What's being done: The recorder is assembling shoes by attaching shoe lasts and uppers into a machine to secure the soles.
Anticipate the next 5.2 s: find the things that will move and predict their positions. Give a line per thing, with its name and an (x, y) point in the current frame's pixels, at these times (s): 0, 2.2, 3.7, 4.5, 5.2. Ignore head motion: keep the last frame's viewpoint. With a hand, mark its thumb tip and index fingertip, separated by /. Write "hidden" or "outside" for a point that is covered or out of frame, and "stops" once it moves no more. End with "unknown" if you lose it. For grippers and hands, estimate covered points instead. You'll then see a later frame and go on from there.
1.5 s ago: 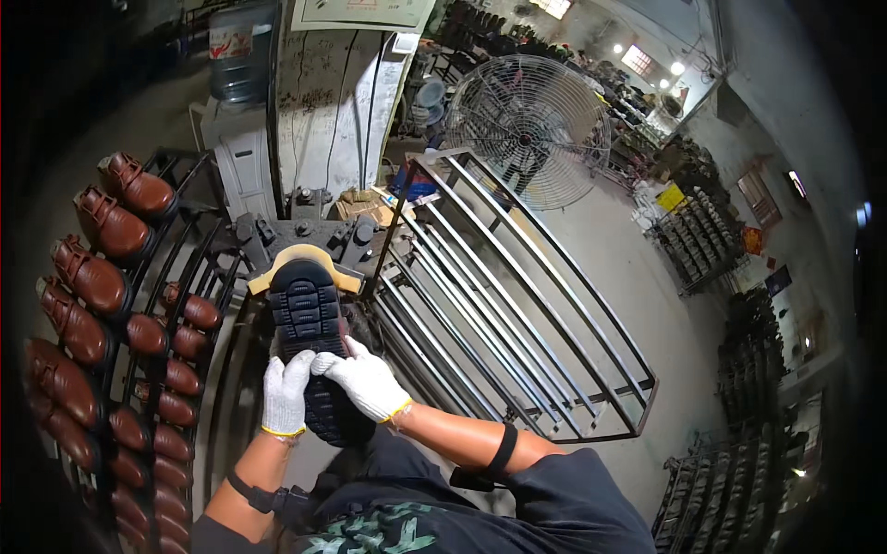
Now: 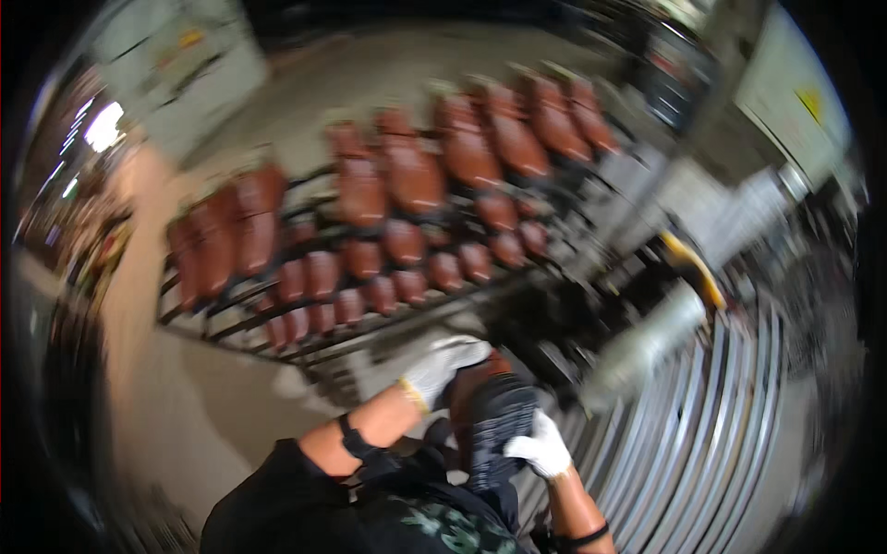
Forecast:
brown leather shoe: (492, 418) hidden (295, 198) stops
brown leather shoe: (258, 219) (590, 389) (630, 349) (645, 335) (654, 365)
green plastic shoe last: (642, 346) (746, 487) stops
left hand: (466, 359)/(474, 344) (590, 386)/(597, 391) (624, 312)/(637, 301) (619, 371)/(624, 365) (644, 382)/(629, 332)
right hand: (491, 458)/(505, 393) (722, 483)/(720, 482) (657, 332)/(666, 312) (640, 363)/(643, 351) (671, 293)/(696, 290)

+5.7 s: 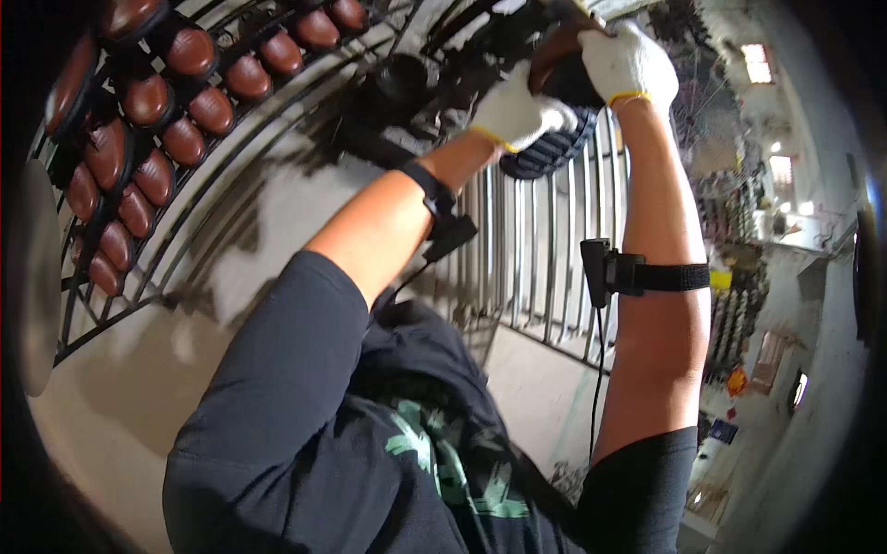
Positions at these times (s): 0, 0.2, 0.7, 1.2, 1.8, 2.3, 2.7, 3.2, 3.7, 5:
brown leather shoe: (557, 97) (567, 117) (521, 237) hidden hidden hidden hidden hidden hidden hidden
green plastic shoe last: (682, 251) (682, 251) (682, 251) (682, 251) (682, 251) (681, 250) (671, 251) (645, 411) (609, 449) (671, 336)
green plastic shoe last: hidden hidden (547, 102) (539, 106) (592, 90) (592, 184) (582, 199) (669, 232) (671, 356) (685, 284)
left hand: (552, 111)/(520, 72) (550, 134)/(519, 90) (494, 285)/(494, 241) unknown
right hand: (580, 31)/(595, 41) (579, 57)/(622, 49) (539, 239)/(582, 213) (539, 87)/(581, 59) (597, 94)/(601, 72) (691, 241)/(697, 263) (672, 239)/(675, 250) (650, 412)/(650, 404) (606, 451)/(616, 461) (668, 340)/(668, 338)

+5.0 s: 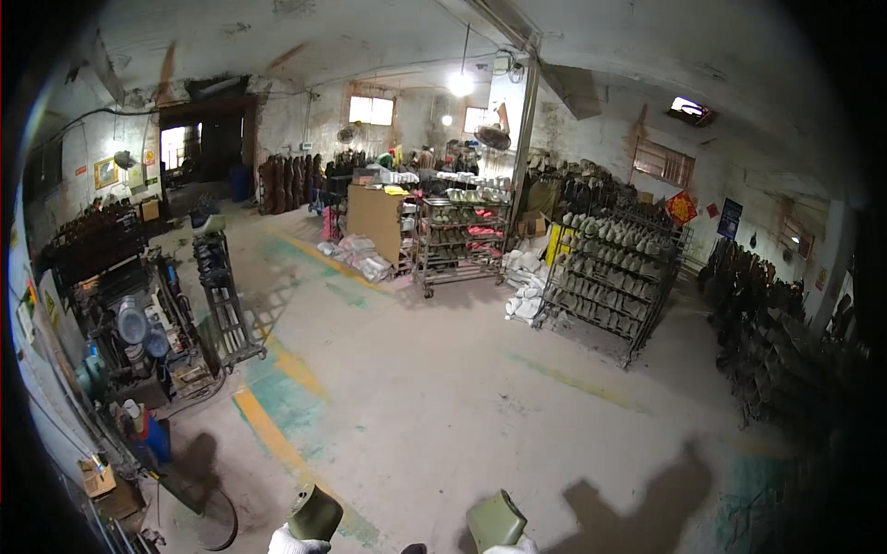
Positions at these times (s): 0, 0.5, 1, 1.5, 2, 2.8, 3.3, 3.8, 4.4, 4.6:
green plastic shoe last: (495, 522) (511, 366) (479, 288) (478, 254) (451, 200) (441, 189) hidden hidden hidden hidden
green plastic shoe last: (315, 514) (437, 364) (414, 296) (437, 251) (427, 211) (432, 206) hidden hidden hidden hidden
left hand: (327, 547)/(318, 532) (439, 381)/(426, 378) (422, 299)/(414, 305) (443, 251)/(434, 255) (434, 212)/(426, 213) (433, 211)/(424, 210) (432, 281)/(429, 291) (424, 328)/(425, 342) (447, 469)/(453, 479) (440, 522)/(452, 533)
right hand: (483, 552)/(486, 542) (506, 396)/(507, 404) (478, 312)/(479, 314) (474, 269)/(476, 274) (451, 213)/(452, 212) (439, 207)/(442, 202) (430, 266)/(426, 269) (387, 321)/(381, 324) (352, 429)/(342, 437) (336, 449)/(325, 454)

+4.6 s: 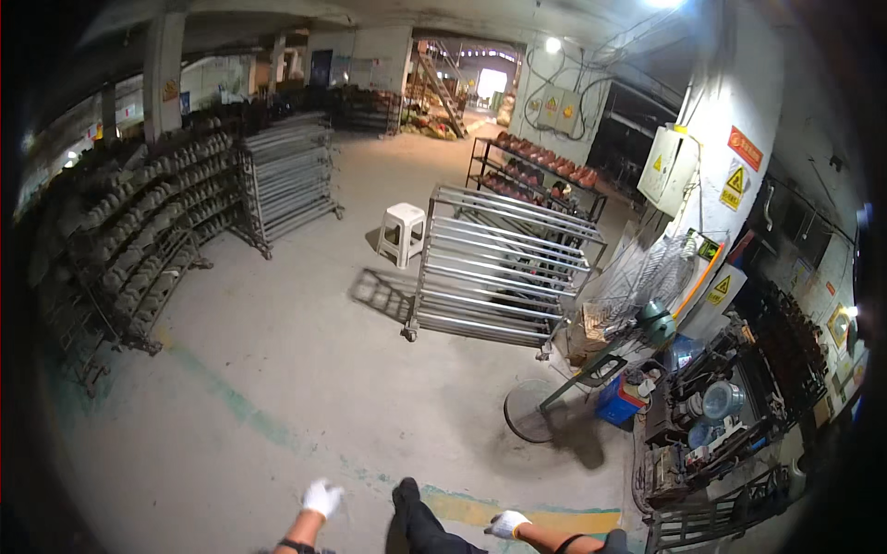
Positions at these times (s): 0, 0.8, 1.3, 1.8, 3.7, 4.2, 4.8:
brown leather shoe: hidden (589, 182) (589, 182) (589, 182) (562, 184) (540, 181) (550, 182)
empty wheeled metal rack: (499, 270) (506, 264) (505, 295) (507, 284) (537, 219) stops
left hand: (339, 488)/(326, 482) (278, 325)/(278, 325) (322, 246)/(325, 247) (395, 205)/(391, 207) (563, 187)/(564, 190) (524, 197)/(526, 204) (548, 193)/(548, 197)
right hand: (480, 534)/(489, 526) (461, 213)/(470, 211) (504, 210)/(514, 220) (518, 240)/(522, 246) (552, 183)/(563, 190) (543, 190)/(550, 196) (557, 188)/(569, 190)

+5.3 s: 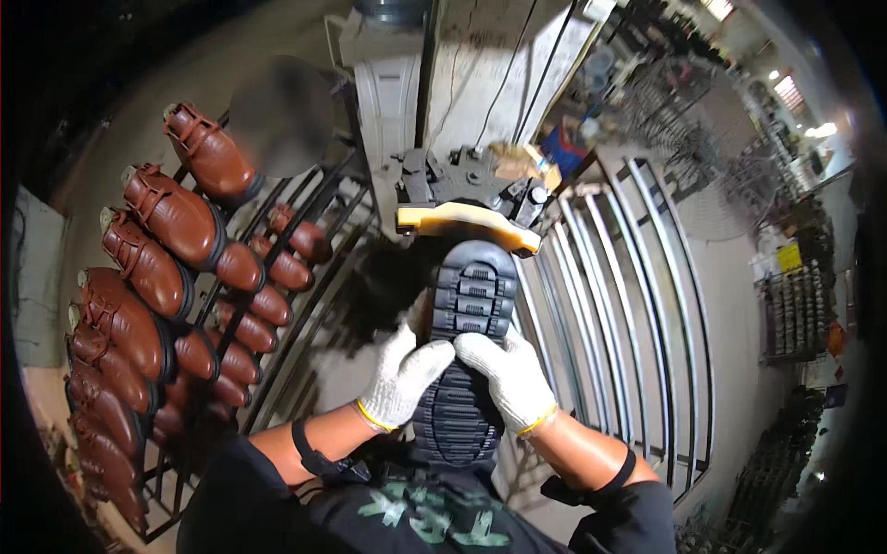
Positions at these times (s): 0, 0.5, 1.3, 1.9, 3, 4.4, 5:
brown leather shoe: (466, 349) (478, 346) (482, 331) (406, 465) (278, 184) (283, 91) (283, 91)
green plastic shoe last: hidden hidden hidden (442, 386) (455, 388) (717, 478) hidden
left hand: (443, 347)/(440, 297) (434, 348)/(457, 336) (458, 415)/(441, 354) (400, 505)/(396, 472) (234, 114)/(216, 122) (480, 282)/(473, 257) (210, 124)/(186, 151)
right hand: (464, 342)/(459, 316) (474, 372)/(474, 344) (472, 366)/(480, 343) (409, 509)/(416, 456) (419, 358)/(429, 339) (724, 451)/(708, 469) (547, 330)/(559, 312)

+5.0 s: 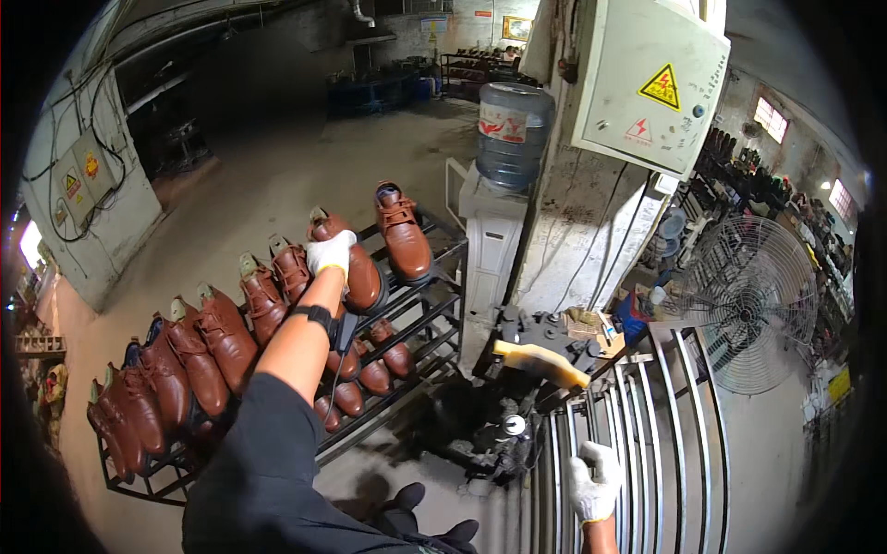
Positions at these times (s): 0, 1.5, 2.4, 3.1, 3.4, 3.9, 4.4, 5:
brown leather shoe: (403, 233) (403, 233) (403, 233) (403, 233) (403, 552) (385, 515) (381, 436) (363, 248)
green plastic shoe last: hidden hidden hidden hidden (500, 463) (500, 463) (500, 463) (532, 465)
brown leather shoe: (349, 266) (530, 462) (505, 470) (519, 486) (391, 549) (376, 515) (376, 433) (363, 248)
left hand: (350, 237)/(321, 246) (507, 437)/(510, 413) (494, 462)/(497, 426) (463, 550)/(461, 473) outside/(395, 512) (369, 512)/(350, 478) (377, 426)/(351, 426) (475, 432)/(471, 423)
right hand: (575, 462)/(587, 449) (527, 446)/(544, 424) (499, 481)/(510, 459) (479, 527)/(503, 504) outside/(423, 537) (380, 525)/(389, 471) (430, 455)/(418, 446) (524, 434)/(557, 384)

